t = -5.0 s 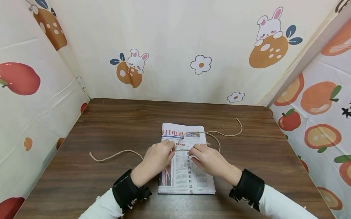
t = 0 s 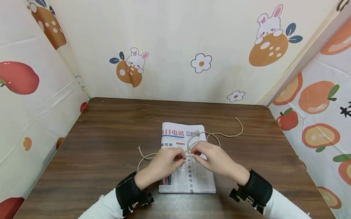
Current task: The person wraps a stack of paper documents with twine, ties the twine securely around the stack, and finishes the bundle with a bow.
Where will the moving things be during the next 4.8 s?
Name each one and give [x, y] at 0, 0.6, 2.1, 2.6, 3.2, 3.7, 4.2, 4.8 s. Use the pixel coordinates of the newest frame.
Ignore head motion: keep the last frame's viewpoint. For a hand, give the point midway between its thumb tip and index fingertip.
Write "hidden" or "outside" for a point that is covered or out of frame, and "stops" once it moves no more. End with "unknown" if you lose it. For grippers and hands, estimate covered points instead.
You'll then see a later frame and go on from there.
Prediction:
length of twine: [189, 149] [187, 150] [183, 143] stops
left hand: [185, 161] [174, 153] [150, 149] [137, 150] [120, 152] [122, 159] [145, 155] [153, 158]
right hand: [193, 155] [216, 136] [226, 137] [233, 136] [244, 138] [239, 141] [222, 139] [219, 145]

